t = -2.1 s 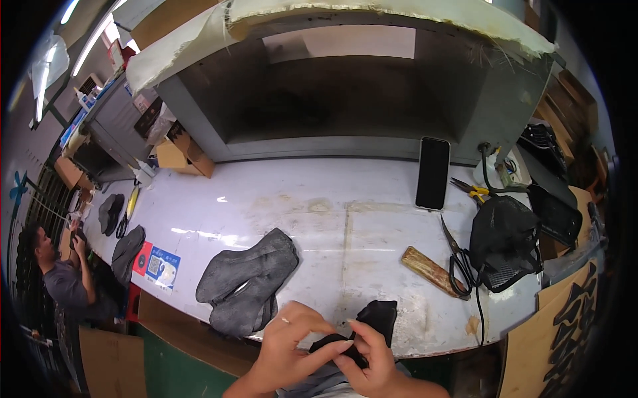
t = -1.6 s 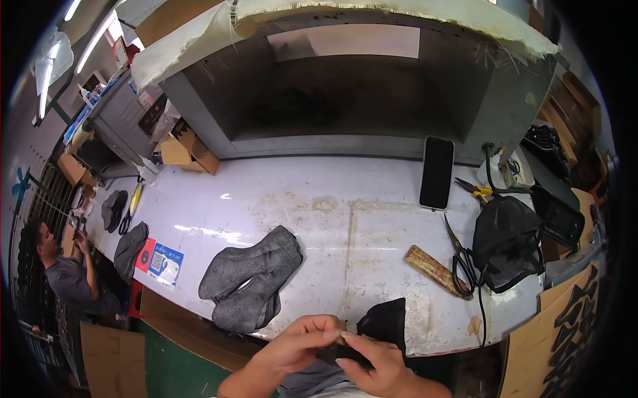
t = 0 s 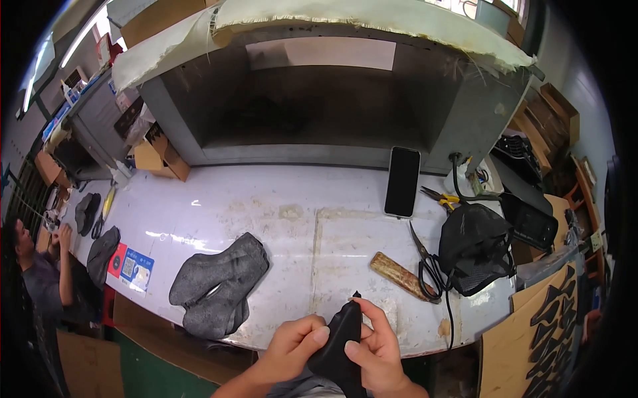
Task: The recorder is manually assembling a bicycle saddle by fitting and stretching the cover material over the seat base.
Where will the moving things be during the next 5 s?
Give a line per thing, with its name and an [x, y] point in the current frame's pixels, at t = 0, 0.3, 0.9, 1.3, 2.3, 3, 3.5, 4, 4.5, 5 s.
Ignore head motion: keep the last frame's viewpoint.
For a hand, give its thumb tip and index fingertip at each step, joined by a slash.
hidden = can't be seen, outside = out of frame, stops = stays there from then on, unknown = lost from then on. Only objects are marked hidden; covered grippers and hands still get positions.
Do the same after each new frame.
black saddle with cover fitted: [341, 348] [356, 341] [386, 321] [461, 290] [239, 292] [123, 340] stops
black split saddle base: hidden hidden hidden hidden hidden hidden outside outside [396, 340] [320, 328]
left hand: [323, 326]/[322, 343] [332, 325]/[330, 336] [389, 353]/[374, 321] [314, 322]/[330, 321] [276, 321]/[293, 330] [323, 322]/[329, 325] [311, 323]/[311, 325] [322, 324]/[322, 327] [326, 322]/[345, 324] [262, 290]/[254, 281]
right hand: [347, 344]/[358, 301] [366, 330]/[382, 288] [395, 299]/[397, 271] [486, 288]/[465, 273] [303, 367]/[298, 347] unknown

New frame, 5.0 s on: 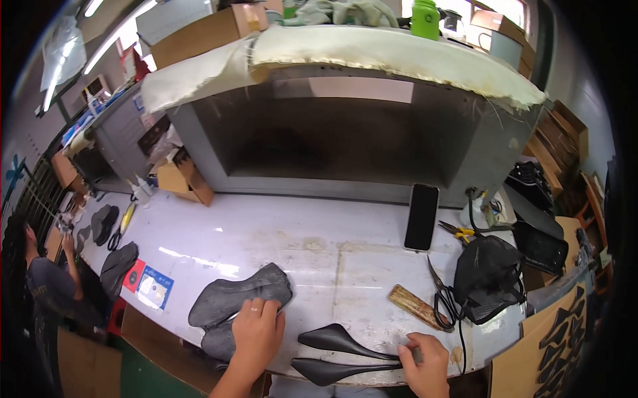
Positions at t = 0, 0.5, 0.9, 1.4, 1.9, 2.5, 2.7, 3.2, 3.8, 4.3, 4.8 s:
black split saddle base: [341, 354] [320, 353] [331, 356] stops
dark grey saddle cover: [239, 300] [239, 300] [241, 302] [241, 309] [241, 312] [245, 313] [230, 319] [162, 347] outside outside outside
left hand: [284, 317]/[277, 308] [269, 308]/[267, 309] [261, 305]/[258, 307] [204, 312]/[206, 309] [235, 313]/[230, 310] [221, 305]/[219, 310] [190, 318]/[193, 323] [118, 363]/[121, 358] outside outside outside
right hand: [406, 351]/[412, 338] [326, 355]/[327, 340] [294, 321]/[284, 311] [286, 313]/[283, 307] [236, 295]/[245, 295] [259, 294]/[267, 293] [280, 293]/[289, 292] [285, 290]/[293, 290] outside outside outside

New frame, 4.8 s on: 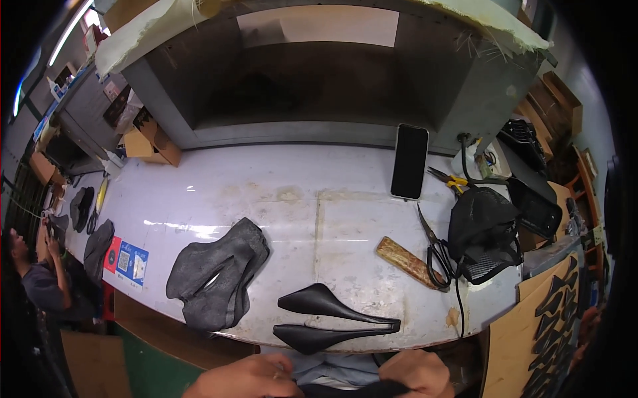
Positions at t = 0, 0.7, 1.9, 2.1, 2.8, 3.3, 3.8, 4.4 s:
dark grey saddle cover: [369, 390] [302, 375] [313, 372] [274, 352] [223, 363] [213, 374] [219, 375] [270, 390]
left hand: outside outside [196, 381]/[222, 348] [164, 345]/[196, 318] outside/[191, 362] outside outside/[142, 343] [192, 367]/[188, 342]
right hand: outside/[401, 393] outside/[344, 384] [412, 328]/[390, 325] [385, 304]/[360, 293] [288, 359]/[315, 334] outside/[284, 389] [297, 366]/[306, 363] outside

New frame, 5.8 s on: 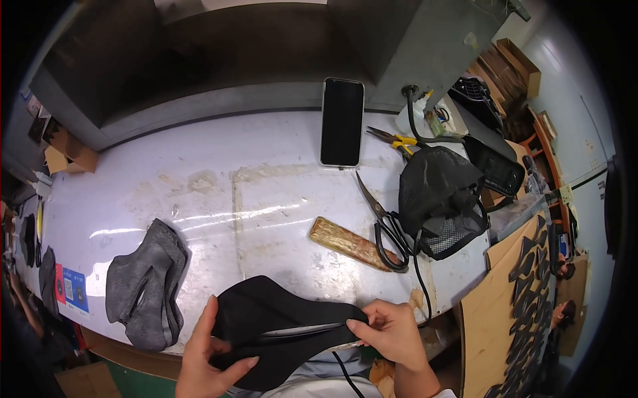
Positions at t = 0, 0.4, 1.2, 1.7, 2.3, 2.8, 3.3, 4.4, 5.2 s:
black split saddle base: [289, 333] [286, 332] [254, 335] outside outside outside hidden [143, 338] outside
dark grey saddle cover: [279, 331] [277, 332] [260, 327] outside outside outside outside [213, 298] [313, 378]
left hand: [254, 366]/[206, 299] [250, 368]/[201, 301] [240, 360]/[187, 328] outside outside outside outside unknown
right hand: [352, 323]/[359, 325] [350, 324]/[357, 325] [349, 318]/[351, 318] [377, 318]/[257, 333] outside/[280, 392] outside outside [316, 330]/[324, 300] [378, 374]/[381, 337]

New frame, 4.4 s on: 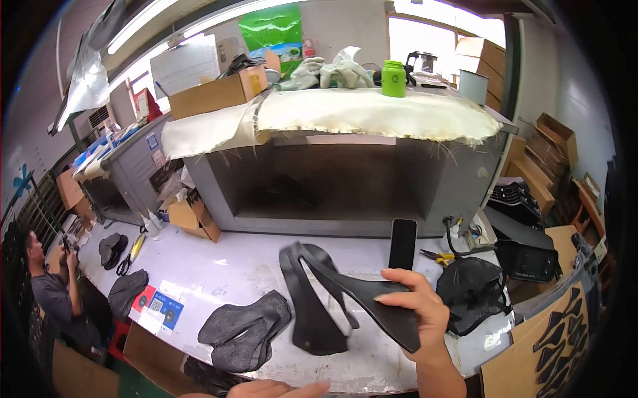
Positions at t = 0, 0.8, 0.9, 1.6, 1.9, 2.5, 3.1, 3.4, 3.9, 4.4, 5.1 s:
black split saddle base: [324, 303] [340, 381] [344, 381] [417, 377] [412, 371] [419, 374] [410, 370] [420, 365] [406, 368] [399, 367] [376, 358]
dark grey saddle cover: [349, 298] [369, 363] [372, 363] [414, 351] [408, 357] [413, 362] [409, 359] [412, 364] [400, 362] [397, 356] [371, 363]
left hand: outside/[326, 394] [300, 370]/[306, 363] [304, 372]/[311, 366] [335, 383]/[342, 381] [333, 384]/[338, 381] [342, 392]/[347, 388] outside/[360, 381] outside/[351, 388] [338, 397]/[353, 387] [331, 395]/[335, 375] [348, 370]/[338, 343]
right hand: [378, 320]/[383, 296] [402, 352]/[406, 341] [407, 353]/[409, 341] [359, 394]/[360, 381] outside/[358, 384] outside/[364, 391] [354, 396]/[355, 389] [383, 372]/[383, 377] [363, 384]/[362, 377] [378, 377]/[357, 391] [339, 372]/[331, 375]

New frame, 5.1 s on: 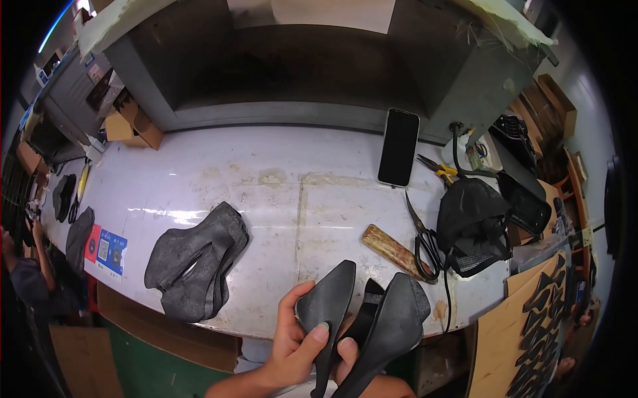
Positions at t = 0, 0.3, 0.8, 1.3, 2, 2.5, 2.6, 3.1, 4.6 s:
black split saddle base: [365, 313] [360, 314] [346, 364] [349, 367] [342, 367] [337, 378] [341, 377] [346, 373] hidden
dark grey saddle cover: [359, 320] [355, 319] [344, 351] [346, 355] [338, 356] [335, 367] [337, 365] [344, 362] [364, 329]
left hand: [327, 329]/[309, 284] [326, 332]/[302, 288] [318, 358]/[324, 315] [315, 357]/[325, 315] [305, 375]/[316, 316] [322, 373]/[344, 339] [322, 373]/[340, 341] [338, 378]/[345, 346] [263, 358]/[249, 356]
right hand: [315, 340]/[303, 338] [307, 337]/[298, 330] [348, 356]/[355, 343] [348, 360]/[363, 348] [346, 362]/[365, 351] [341, 376]/[355, 364] [339, 382]/[355, 370] [337, 374]/[364, 336] [372, 338]/[366, 337]

